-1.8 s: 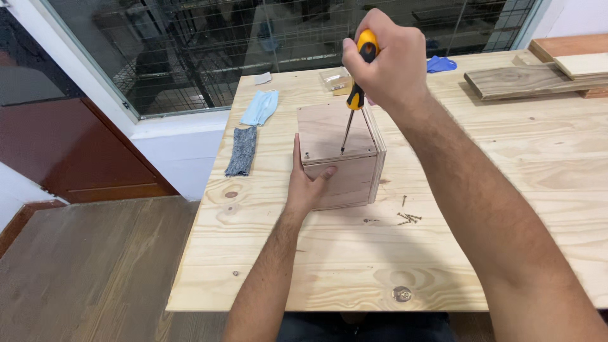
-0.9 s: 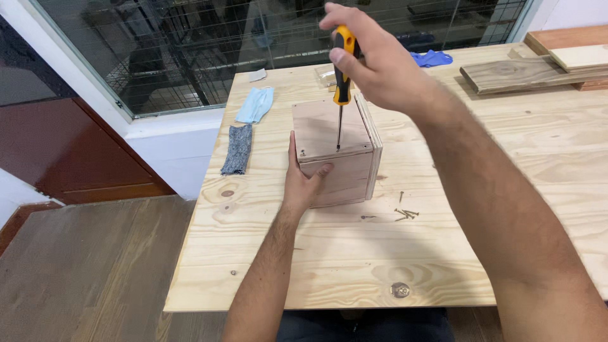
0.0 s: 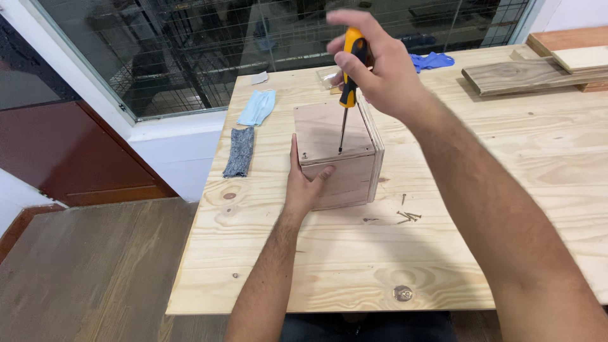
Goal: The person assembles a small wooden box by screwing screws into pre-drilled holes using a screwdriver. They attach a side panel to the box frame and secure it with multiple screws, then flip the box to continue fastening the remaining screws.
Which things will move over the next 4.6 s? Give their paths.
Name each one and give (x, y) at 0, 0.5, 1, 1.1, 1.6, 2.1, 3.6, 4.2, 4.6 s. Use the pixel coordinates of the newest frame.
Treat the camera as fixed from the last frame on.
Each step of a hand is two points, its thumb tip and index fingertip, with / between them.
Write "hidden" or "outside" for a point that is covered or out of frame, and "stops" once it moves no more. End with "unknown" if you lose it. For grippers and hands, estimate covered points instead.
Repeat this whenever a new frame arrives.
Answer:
right hand: (340, 54)/(331, 19) (334, 56)/(349, 42) (326, 56)/(353, 42) (334, 59)/(324, 35) (340, 62)/(343, 41) (340, 55)/(365, 41) (340, 67)/(327, 49) (329, 69)/(339, 48) (340, 60)/(323, 36)

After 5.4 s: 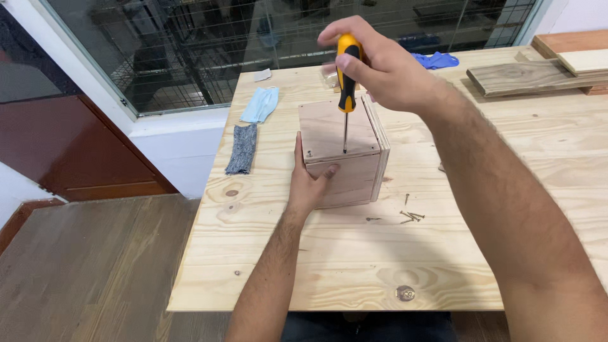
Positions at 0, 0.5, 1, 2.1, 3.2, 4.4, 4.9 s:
yellow and black screwdriver: (348, 93) (352, 91) (315, 83) (295, 95) (310, 90) (291, 98) (290, 102)
right hand: (339, 54)/(324, 41) (337, 49)/(346, 38) (297, 34)/(302, 27) (284, 58)/(256, 38) (300, 47)/(295, 44) (268, 64)/(263, 57) (266, 80)/(242, 59)

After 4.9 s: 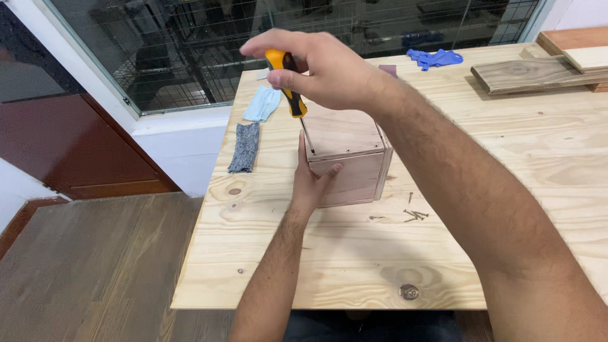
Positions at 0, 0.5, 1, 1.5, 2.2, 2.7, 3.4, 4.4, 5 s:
right hand: (270, 77)/(246, 56) (273, 64)/(296, 53) (278, 91)/(254, 66) (272, 81)/(274, 64) (271, 96)/(245, 69) (267, 81)/(267, 52) (290, 77)/(265, 54) (269, 76)/(284, 55) (270, 78)/(252, 50)

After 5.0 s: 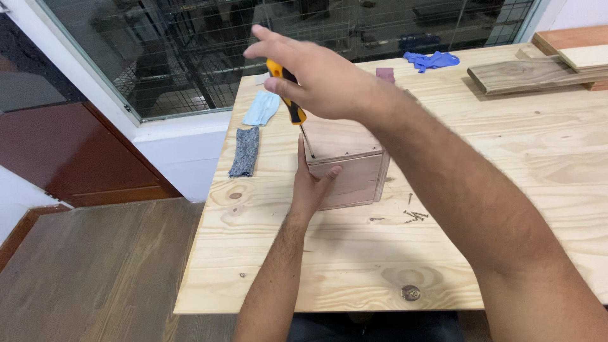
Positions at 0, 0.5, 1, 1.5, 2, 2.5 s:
yellow and black screwdriver: (294, 106) (293, 107) (305, 103) (407, 69) (422, 142) (422, 157)
small plywood box: (347, 157) (347, 157) (345, 157) (346, 156) (343, 164) (333, 167)
small metal screw: (313, 157) (313, 156) (313, 157) (296, 127) stops
left hand: (339, 166)/(299, 136) (338, 166)/(299, 137) (338, 167)/(299, 136) (315, 161)/(318, 177) (283, 135)/(294, 141) (306, 171)/(282, 165)
right hand: (267, 84)/(249, 58) (271, 93)/(260, 72) (262, 83)/(311, 59) (396, 36)/(407, 24) (380, 137)/(385, 132) (384, 141)/(377, 114)

